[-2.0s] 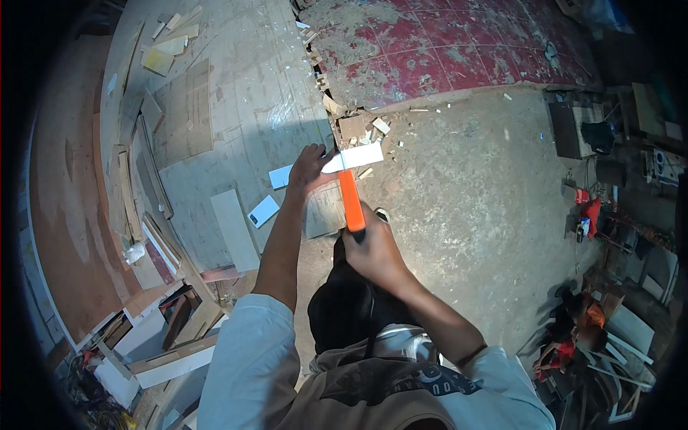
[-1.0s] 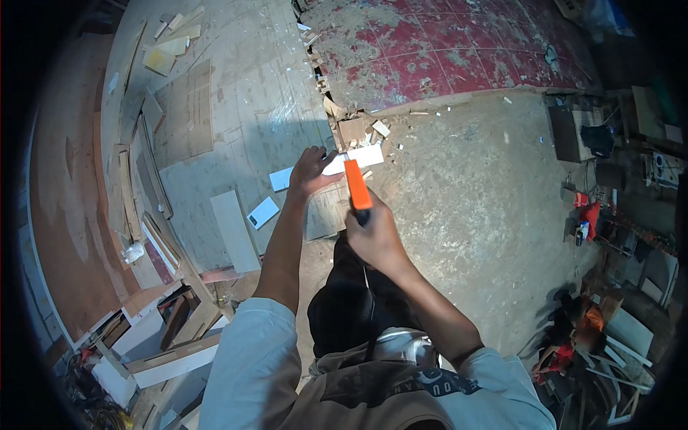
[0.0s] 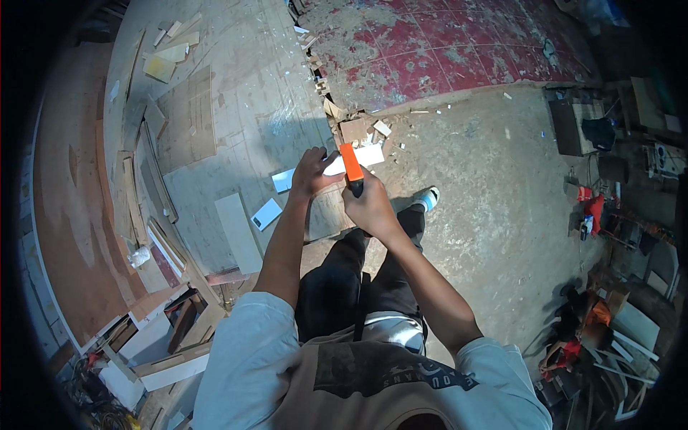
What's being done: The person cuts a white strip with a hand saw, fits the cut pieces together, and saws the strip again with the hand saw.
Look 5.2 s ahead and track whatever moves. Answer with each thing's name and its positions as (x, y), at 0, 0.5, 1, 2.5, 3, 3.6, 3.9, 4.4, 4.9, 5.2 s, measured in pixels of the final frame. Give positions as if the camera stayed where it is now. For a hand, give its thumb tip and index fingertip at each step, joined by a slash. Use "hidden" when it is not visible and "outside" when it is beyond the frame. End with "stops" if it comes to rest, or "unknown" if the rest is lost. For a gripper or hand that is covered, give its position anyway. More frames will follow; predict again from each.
hand saw with orange handle: (346, 148) (341, 153) (341, 147) (346, 175) (356, 187) (347, 177) (342, 167) (351, 288) (342, 199) (289, 193)
long white wooden strip: (329, 167) (328, 168) (330, 169) (328, 170) (328, 170) (326, 171) (327, 172) (329, 169) (290, 202) (268, 220)
left hand: (341, 175)/(337, 153) (341, 176)/(335, 154) (344, 176)/(336, 156) (337, 178)/(331, 158) (340, 177)/(335, 157) (338, 180)/(333, 159) (339, 179)/(334, 158) (341, 177)/(335, 157) (295, 181)/(296, 184) (272, 210)/(253, 206)
right hand: (348, 190)/(346, 178) (349, 210)/(344, 191) (349, 200)/(347, 179) (346, 227)/(342, 202) (356, 233)/(355, 216) (349, 217)/(346, 199) (347, 207)/(345, 198) (387, 283)/(390, 276) (386, 229)/(386, 216) (345, 216)/(333, 196)

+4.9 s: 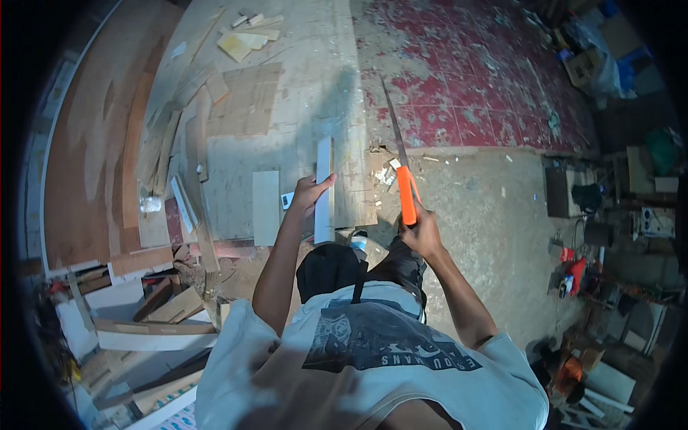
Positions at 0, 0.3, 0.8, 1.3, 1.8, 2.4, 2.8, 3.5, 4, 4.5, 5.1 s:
hand saw with orange handle: (402, 159) (351, 161) (327, 167) (323, 160) stops
long white wooden strip: (324, 190) (301, 199) (299, 213) (296, 231) (280, 245) (282, 249) (283, 254) (281, 261) (277, 258) (277, 260) (273, 256)
short white block with dark mark: (288, 200) (288, 200) (288, 200) (288, 200) (306, 186) (317, 227) (324, 234) (326, 249) (319, 242) (324, 245) (319, 241)
left hand: (334, 173)/(331, 178) (309, 190)/(292, 183) (304, 205)/(298, 195) (298, 222)/(294, 216) (284, 239)/(277, 225) (291, 257)/(289, 232) (294, 262)/(296, 235) (297, 268)/(296, 247) (303, 268)/(287, 251) (302, 274)/(286, 254) (301, 268)/(284, 252)
right hand: (402, 222)/(405, 211) (366, 214)/(361, 194) (334, 225)/(331, 210) (318, 217)/(317, 200) (303, 199)/(300, 185) (345, 235)/(314, 211) (350, 240)/(320, 217) (352, 253)/(321, 230) (341, 238)/(351, 182) (354, 262)/(355, 213) (348, 252)/(348, 206)

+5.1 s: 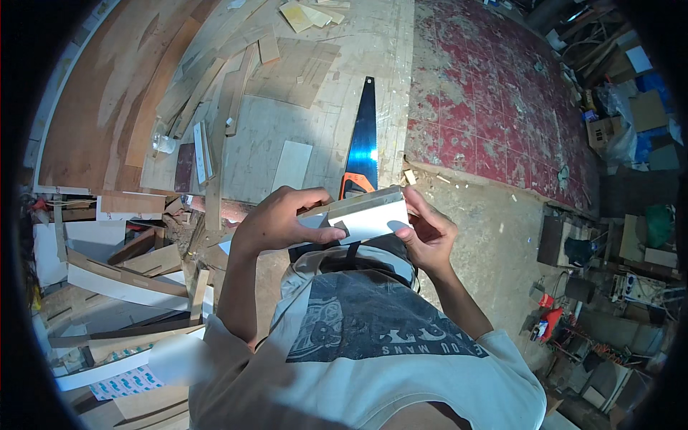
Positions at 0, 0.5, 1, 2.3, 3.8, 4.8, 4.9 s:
long white wooden strip: (314, 219) (318, 215) (322, 218) (339, 214) (320, 224) (332, 219) (332, 219)
short white block with dark mark: (368, 215) (369, 209) (375, 214) (386, 225) (382, 244) (389, 221) (386, 218)
left hand: (343, 238)/(321, 221) (349, 233)/(327, 213) (357, 232)/(340, 216) (361, 245)/(361, 190) (363, 253)/(358, 219) (352, 238)/(356, 202) (342, 233)/(349, 204)
right hand: (394, 232)/(404, 190) (396, 213)/(400, 171) (389, 213)/(380, 207) (391, 230)/(393, 212) (386, 253)/(390, 219) (398, 218)/(392, 211) (395, 212)/(390, 204)

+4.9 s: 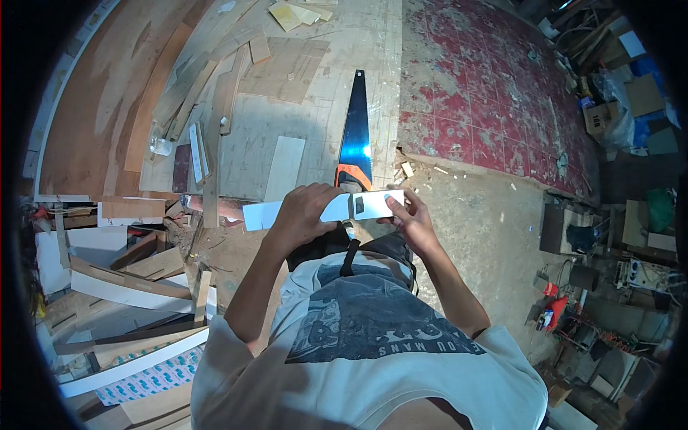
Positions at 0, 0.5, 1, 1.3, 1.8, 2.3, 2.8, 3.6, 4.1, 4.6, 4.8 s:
hand saw with orange handle: (356, 140) (356, 140) (356, 140) (350, 139) (407, 154) (436, 182) (446, 177) (458, 155) (450, 153) (453, 171) (454, 170)
long white wooden strip: (325, 209) (289, 204) (296, 198) (287, 202) (327, 173) (371, 182) stops
short white block with dark mark: (378, 204) (364, 193) (319, 178) (309, 176) stops
left hand: (335, 222)/(341, 193) (301, 211)/(299, 190) (306, 213)/(305, 184) (296, 215)/(291, 188) (336, 181)/(333, 161) (377, 195)/(385, 177) (384, 169)/(377, 173) (380, 163)/(374, 171) (379, 167)/(374, 175) (383, 169)/(376, 174) (379, 162)/(372, 173)
right hand: (388, 199)/(382, 191) (369, 190)/(370, 187) (325, 176)/(326, 169) (340, 209)/(341, 191) (406, 209)/(408, 204) (411, 229)/(409, 238) (398, 223)/(397, 228) (393, 204)/(398, 207) (394, 211)/(397, 209) (391, 223)/(395, 213) (392, 223)/(396, 213)

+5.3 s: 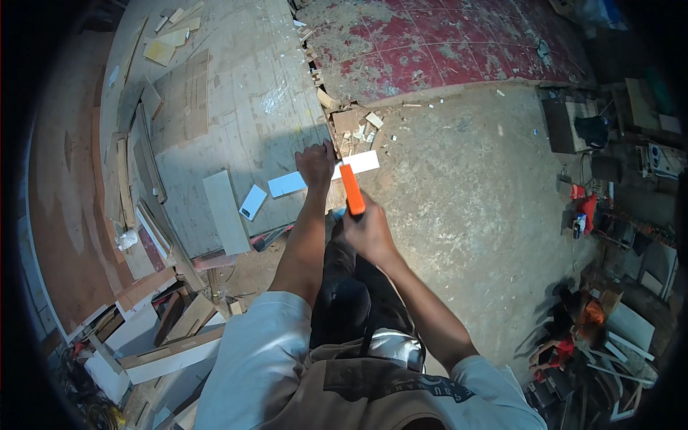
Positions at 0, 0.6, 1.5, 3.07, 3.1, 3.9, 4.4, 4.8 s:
hand saw with orange handle: (345, 168) (339, 168) (339, 168) (339, 174) (340, 182) (340, 193) (343, 172) (343, 169)
left hand: (325, 144)/(323, 156) (335, 171)/(331, 163) (332, 182)/(324, 161) (332, 183)/(322, 162) (331, 184)/(320, 163) (330, 184)/(319, 162) (334, 183)/(324, 161) (335, 182)/(325, 159)
right hand: (347, 210)/(347, 200) (343, 214)/(342, 198) (344, 214)/(344, 198) (344, 223)/(346, 216) (343, 230)/(345, 224) (340, 235)/(344, 232) (346, 214)/(351, 213) (346, 210)/(350, 209)

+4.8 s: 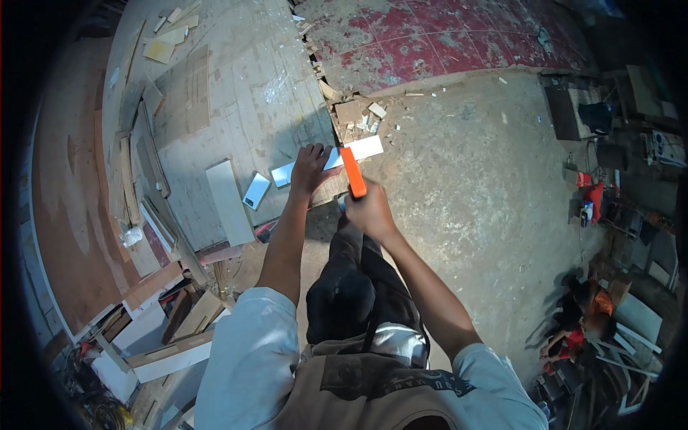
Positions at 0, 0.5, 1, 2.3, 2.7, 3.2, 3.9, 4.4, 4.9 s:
hand saw with orange handle: (346, 153) (340, 150) (345, 172) (348, 151) (336, 154) (338, 156) (342, 149) (343, 169) (348, 172)
right hand: (350, 194)/(354, 193) (344, 193)/(346, 191) (349, 220)/(352, 217) (352, 194)/(356, 193) (341, 197)/(343, 192) (343, 201)/(348, 201) (346, 192)/(348, 188) (348, 213)/(350, 211) (353, 223)/(357, 222)

